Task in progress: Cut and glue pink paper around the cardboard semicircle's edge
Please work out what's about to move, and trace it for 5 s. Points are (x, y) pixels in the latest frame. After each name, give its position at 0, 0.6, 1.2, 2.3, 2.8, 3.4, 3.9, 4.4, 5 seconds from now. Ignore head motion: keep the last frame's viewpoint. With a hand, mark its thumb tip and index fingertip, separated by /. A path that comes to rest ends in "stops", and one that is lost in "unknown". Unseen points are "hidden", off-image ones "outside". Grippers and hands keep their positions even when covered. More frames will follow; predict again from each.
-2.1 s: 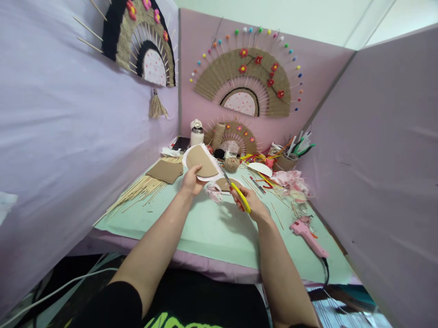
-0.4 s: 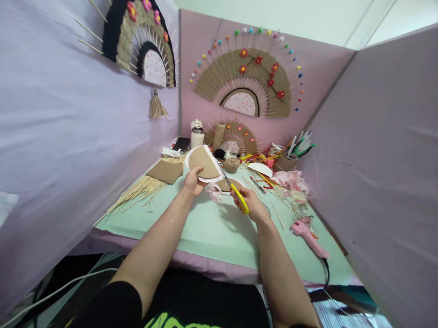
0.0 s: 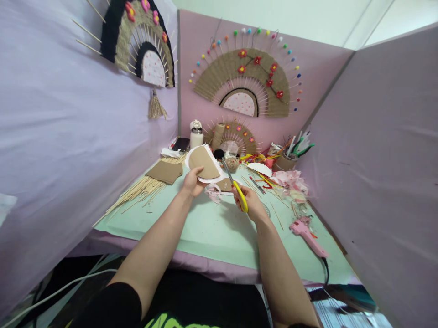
cardboard semicircle with pink paper: (203, 164) (212, 169) (214, 169) (215, 170) (211, 167) (205, 161) (231, 184) (232, 183) (231, 176)
yellow and red scissors: (235, 189) (239, 185) (241, 186) (239, 187) (252, 182) (215, 209) (229, 215) stops
left hand: (205, 167)/(206, 159) (212, 171)/(216, 165) (213, 172)/(218, 167) (215, 171)/(219, 168) (211, 169)/(215, 163) (204, 165)/(208, 157) (229, 190)/(234, 180) (234, 190)/(236, 180) (229, 183)/(231, 172)
right hand: (231, 188)/(233, 193) (230, 187)/(232, 192) (231, 185)/(233, 192) (231, 186)/(233, 192) (242, 179)/(242, 188) (216, 211)/(219, 209) (245, 179)/(236, 181) (246, 181)/(240, 186) (251, 177)/(237, 182)

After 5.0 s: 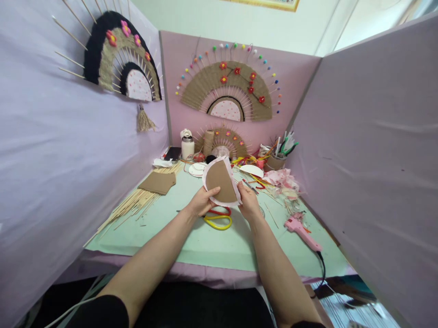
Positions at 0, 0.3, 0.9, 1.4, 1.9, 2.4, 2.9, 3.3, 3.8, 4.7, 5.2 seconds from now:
cardboard semicircle with pink paper: (222, 181) (218, 181) (216, 181) (227, 192) (227, 193) (227, 190) (220, 202) (219, 204) (193, 179) (206, 194) (205, 194)
yellow and red scissors: (213, 218) (213, 218) (213, 218) (213, 218) (213, 218) (213, 218) (213, 218) (213, 218) (213, 218) (228, 189) (221, 195)
left hand: (221, 189)/(222, 177) (220, 188)/(221, 176) (220, 187)/(221, 180) (228, 198)/(229, 187) (228, 199)/(230, 188) (227, 197)/(228, 185) (211, 180)/(221, 184) (217, 189)/(222, 187) (184, 169)/(189, 164) (202, 180)/(205, 180) (202, 181)/(204, 181)
right hand: (240, 180)/(229, 187) (232, 186)/(229, 188) (227, 190)/(229, 193) (240, 182)/(235, 190) (239, 184)/(236, 191) (236, 183)/(234, 182) (228, 188)/(225, 190) (225, 190)/(223, 194) (223, 206)/(224, 203) (224, 191)/(227, 192) (219, 196)/(224, 201)

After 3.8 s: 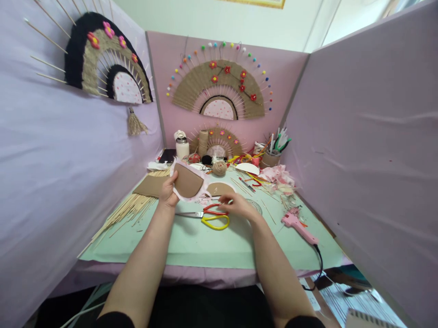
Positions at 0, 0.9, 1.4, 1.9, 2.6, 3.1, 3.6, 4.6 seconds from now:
cardboard semicircle with pink paper: (188, 181) (202, 195) (201, 196) (202, 197) (201, 196) (200, 197) (201, 197) (198, 188)
yellow and red scissors: (207, 216) (220, 190) (214, 197) (214, 198) (214, 198) (215, 198) (220, 193) (233, 187)
left hand: (179, 172)/(184, 166) (197, 182)/(200, 181) (197, 183)/(200, 182) (198, 184)/(201, 182) (197, 184)/(200, 182) (197, 184)/(200, 182) (197, 183)/(200, 181) (190, 177)/(193, 174)
right hand: (220, 206)/(220, 204) (220, 192)/(223, 193) (215, 197)/(221, 201) (214, 196)/(220, 202) (214, 197)/(222, 202) (214, 198)/(222, 202) (218, 193)/(225, 198) (221, 190)/(229, 190)

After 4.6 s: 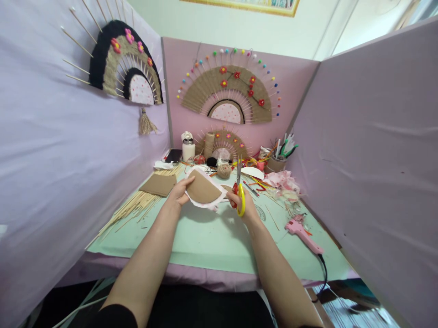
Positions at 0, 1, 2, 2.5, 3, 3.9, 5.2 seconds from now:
cardboard semicircle with pink paper: (203, 189) (216, 202) (219, 209) (217, 203) (219, 190) (215, 185) (215, 186)
yellow and red scissors: (240, 190) (217, 223) stops
left hand: (196, 177)/(198, 175) (211, 188)/(217, 185) (220, 189)/(222, 190) (216, 185)/(218, 186) (223, 194)/(226, 188) (220, 190)/(222, 185) (209, 182)/(212, 177)
right hand: (226, 192)/(233, 192) (228, 189)/(224, 194) (226, 191)/(220, 195) (221, 196)/(221, 203) (233, 187)/(228, 194) (228, 190)/(229, 198) (241, 190)/(239, 186)

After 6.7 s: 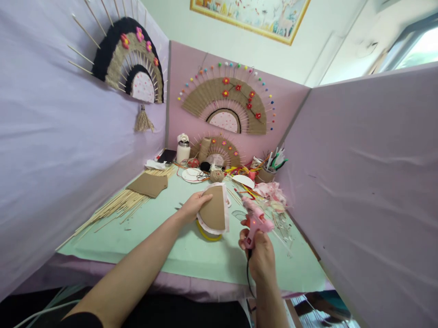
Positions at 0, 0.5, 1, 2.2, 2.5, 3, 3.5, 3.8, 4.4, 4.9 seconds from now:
pink hot glue gun: (257, 220) (241, 216) (241, 216) (241, 217) (242, 217) (241, 217) (240, 218) stops
right hand: (258, 227)/(246, 223) (242, 223)/(231, 221) (241, 223)/(231, 221) (242, 223)/(232, 226) (242, 224)/(232, 226) (241, 224)/(231, 223) (240, 225)/(230, 224) (240, 226)/(229, 226) (239, 227)/(230, 229) (239, 227)/(229, 232)

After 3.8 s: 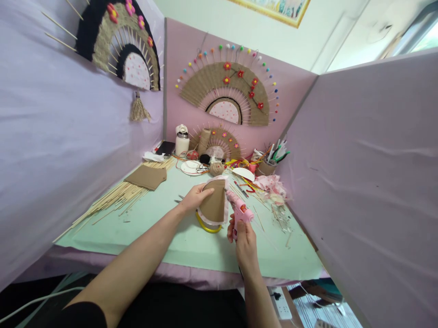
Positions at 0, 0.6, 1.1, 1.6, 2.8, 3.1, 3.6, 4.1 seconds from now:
cardboard semicircle with pink paper: (213, 201) (213, 198) (211, 195) (210, 192) (207, 186) (206, 185) (204, 183) (203, 182)
left hand: (215, 189)/(218, 187) (213, 187)/(216, 184) (211, 185)/(214, 183) (209, 182)/(211, 181) (203, 177)/(204, 174) (201, 176)/(203, 173) (199, 175)/(200, 172) (199, 174)/(199, 171)
right hand: (240, 218)/(229, 219) (239, 219)/(230, 222) (239, 220)/(228, 224) (237, 221)/(227, 226) (236, 223)/(227, 232) stops

